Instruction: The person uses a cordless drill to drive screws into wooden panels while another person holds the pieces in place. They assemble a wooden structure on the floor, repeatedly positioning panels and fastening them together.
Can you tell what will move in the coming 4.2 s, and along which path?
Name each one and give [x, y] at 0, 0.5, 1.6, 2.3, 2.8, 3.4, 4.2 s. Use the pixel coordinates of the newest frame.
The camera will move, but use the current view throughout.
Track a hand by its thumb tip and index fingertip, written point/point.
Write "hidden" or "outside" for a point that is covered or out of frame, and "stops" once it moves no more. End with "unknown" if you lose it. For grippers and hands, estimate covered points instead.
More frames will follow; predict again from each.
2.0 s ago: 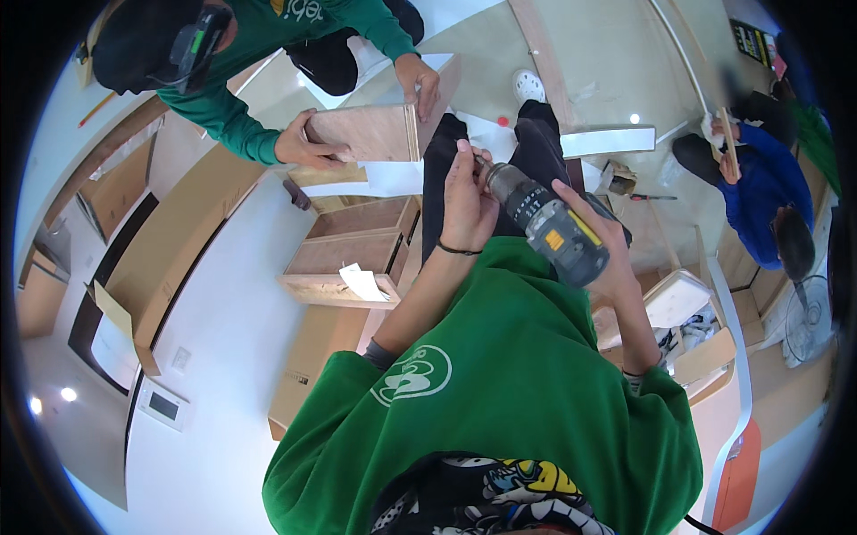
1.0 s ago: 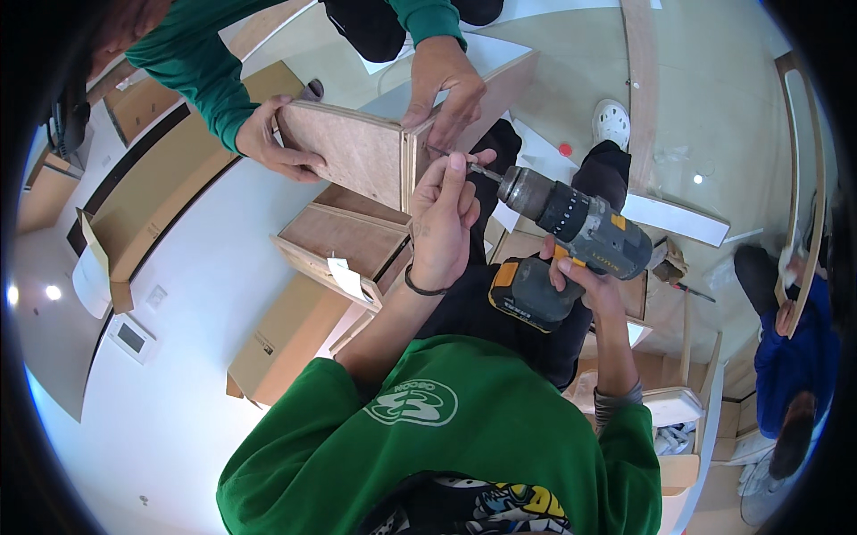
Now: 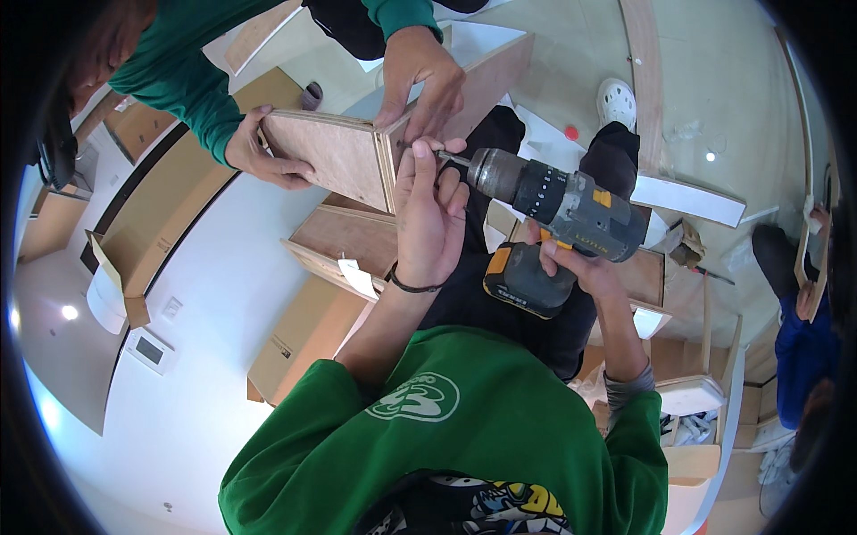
black screw: [408, 146] [410, 148] [420, 155] [418, 159] [421, 168] stops
left hand: [413, 145]/[439, 143] [408, 149]/[434, 147] [403, 169]/[444, 168] [363, 147]/[365, 110] [395, 163]/[374, 120] [374, 149]/[377, 123] [446, 182]/[378, 131]
right hand: [547, 248]/[537, 222] [542, 256]/[540, 240] [543, 250]/[540, 233] [543, 259]/[537, 236] [547, 262]/[542, 235] [548, 261]/[545, 233] [548, 257]/[540, 223]

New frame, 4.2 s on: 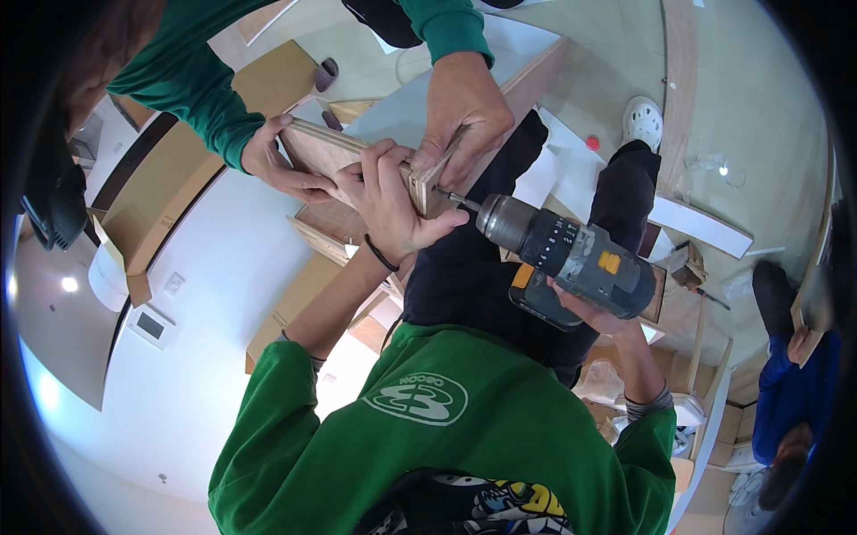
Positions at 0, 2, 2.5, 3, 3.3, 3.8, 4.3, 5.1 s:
grey and yellow cordless drill: [584, 259] [568, 255] [567, 236] [644, 347] [610, 385] [491, 428] [468, 407] [530, 458]
black screw: hidden hidden hidden hidden hidden [402, 309] [371, 311] [407, 391]
left hand: [474, 221]/[405, 154] [413, 183]/[410, 159] [407, 171]/[411, 149] [409, 171]/[411, 148] [378, 245]/[373, 227] [380, 298]/[391, 287] [355, 310]/[363, 293] [405, 390]/[411, 382]
right hand: [559, 292]/[557, 261] [554, 289]/[550, 214] [560, 259]/[544, 191] [615, 371]/[652, 314] [571, 414]/[604, 365] [476, 428]/[484, 394] [440, 411]/[460, 378] [506, 475]/[507, 457]

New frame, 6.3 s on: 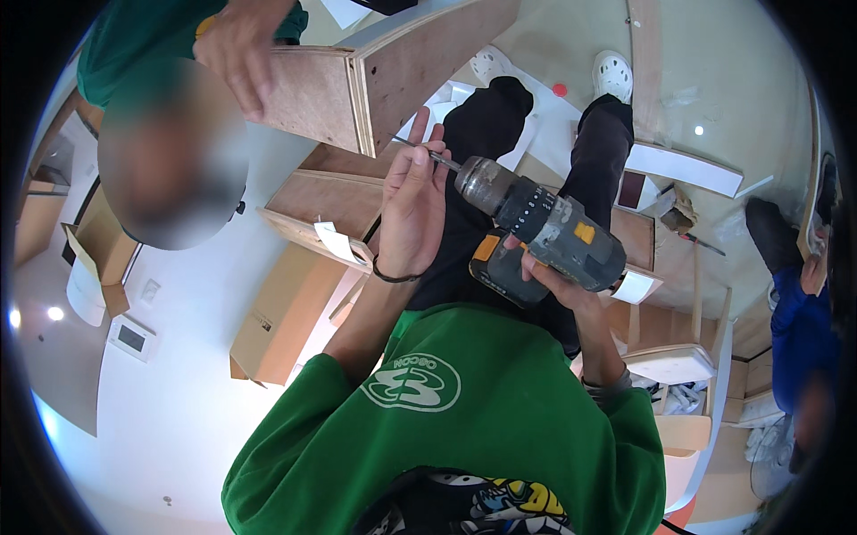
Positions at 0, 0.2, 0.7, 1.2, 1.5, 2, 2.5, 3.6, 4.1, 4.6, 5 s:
grey and yellow cordless drill: [557, 233] [546, 233] [537, 240] [533, 242] [531, 244] [531, 244] [532, 237] [532, 233] stops
black screw: [404, 142] [396, 146] [394, 152] [394, 152] [393, 153] [394, 153] [391, 152] [389, 153] [398, 159] stops
left hand: [413, 153]/[440, 145] [407, 156]/[430, 151] [406, 163]/[426, 164] [408, 164]/[425, 165] [408, 166]/[422, 168] [410, 164]/[420, 174] [404, 158]/[418, 163] [400, 158]/[419, 158] [364, 173]/[397, 165] [295, 118]/[318, 86] [293, 131]/[314, 106]
right hand: [526, 258]/[524, 231] [518, 261]/[516, 231] [508, 268]/[519, 210] [503, 270]/[511, 221] [499, 276]/[507, 229] [500, 275]/[503, 237] [500, 262]/[501, 230] [504, 265]/[503, 244] [503, 262]/[499, 239] stops

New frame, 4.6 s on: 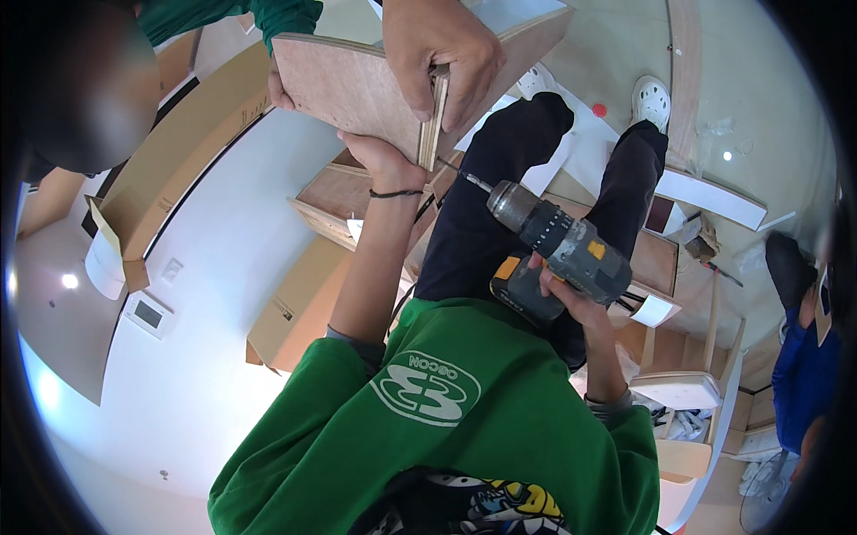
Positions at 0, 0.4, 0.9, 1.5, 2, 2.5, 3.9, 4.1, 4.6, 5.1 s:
grey and yellow cordless drill: [570, 249] [570, 250] [569, 254] [558, 253] [549, 247] [545, 241] [663, 383] [702, 378] [605, 334] [490, 317]
left hand: [346, 119]/[370, 88] [341, 131]/[362, 106] [329, 133]/[352, 112] [330, 131]/[349, 109] [329, 132]/[348, 112] [332, 133]/[348, 117] [454, 125]/[394, 119] [510, 143]/[437, 102] [370, 226]/[374, 227] [376, 219]/[376, 222]
right hand: [543, 278]/[541, 256] [544, 276]/[542, 257] [539, 282]/[545, 241] [530, 271]/[537, 239] [523, 266]/[533, 219] [517, 260]/[518, 239] [615, 389]/[635, 357] [658, 405]/[674, 372] [585, 321]/[574, 264] [494, 320]/[484, 264]

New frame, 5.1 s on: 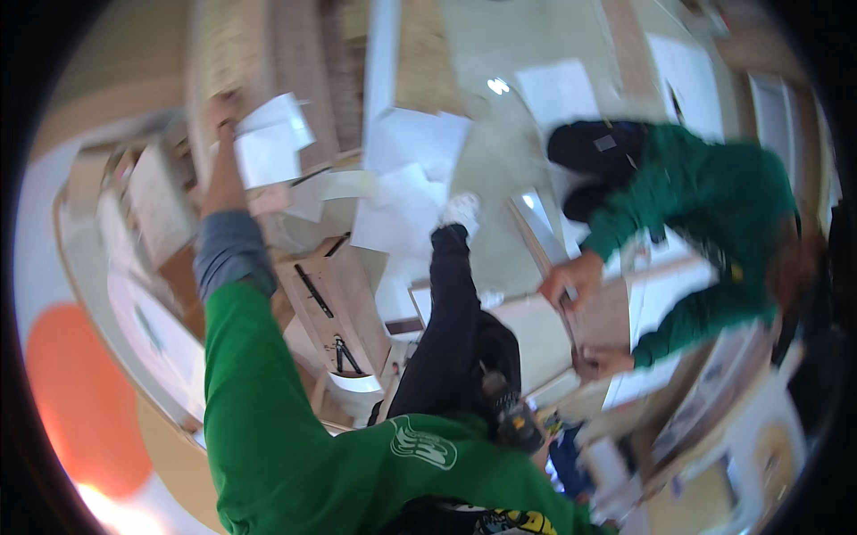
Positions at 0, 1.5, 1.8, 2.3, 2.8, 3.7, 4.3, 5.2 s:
grey and yellow cordless drill: [516, 421] [561, 510] [559, 509] outside [537, 523] [545, 532] [551, 507] [579, 402]
black screw: hidden [599, 482] [598, 491] [595, 493] [588, 520] [584, 510] [571, 459] [569, 318]
black screw: hidden [606, 477] [607, 485] [609, 485] hidden hidden hidden [560, 306]
left hand: [236, 95]/[227, 95] [607, 480]/[597, 478] [604, 491]/[602, 485] [609, 491]/[601, 485] [598, 522]/[592, 512] [595, 508]/[589, 506] [571, 451]/[573, 455] [569, 303]/[577, 318]
right hand: [509, 422]/[523, 394] [527, 522]/[566, 489] [533, 517]/[549, 507] outside/[588, 518] [527, 520]/[562, 502] [532, 530]/[569, 515] [531, 506]/[576, 492] [556, 419]/[595, 389]

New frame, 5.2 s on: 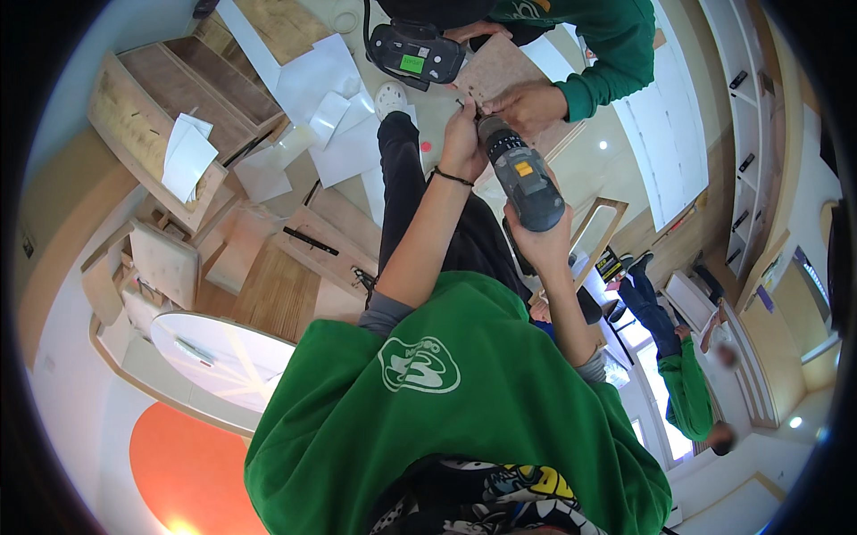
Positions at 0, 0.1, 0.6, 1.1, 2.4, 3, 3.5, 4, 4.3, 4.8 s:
grey and yellow cordless drill: [522, 178] [523, 171] [528, 160] [528, 147] [513, 117] [505, 108] [502, 106] [497, 102] stops
black screw: [478, 110] [478, 106] [482, 101] [478, 100] [468, 92] stops
black screw: [459, 103] [461, 101] [463, 96] [462, 101] [585, 127] [578, 112] [570, 107] [558, 83] hidden hidden
left hand: [468, 96]/[487, 105] [469, 95]/[488, 102] [473, 92]/[485, 98] [471, 93]/[481, 95] [567, 141]/[569, 131] [558, 130]/[562, 121] [552, 129]/[554, 118] [545, 110]/[544, 101] [547, 93]/[540, 88] [550, 99]/[539, 88]
right hand: [508, 209]/[532, 156] [508, 202]/[532, 150] [514, 192]/[538, 138] [521, 178]/[531, 144] [539, 173]/[551, 172] [535, 166]/[546, 150] [536, 167]/[549, 146] [536, 158]/[551, 129] [539, 148]/[558, 106] [541, 149]/[554, 115]

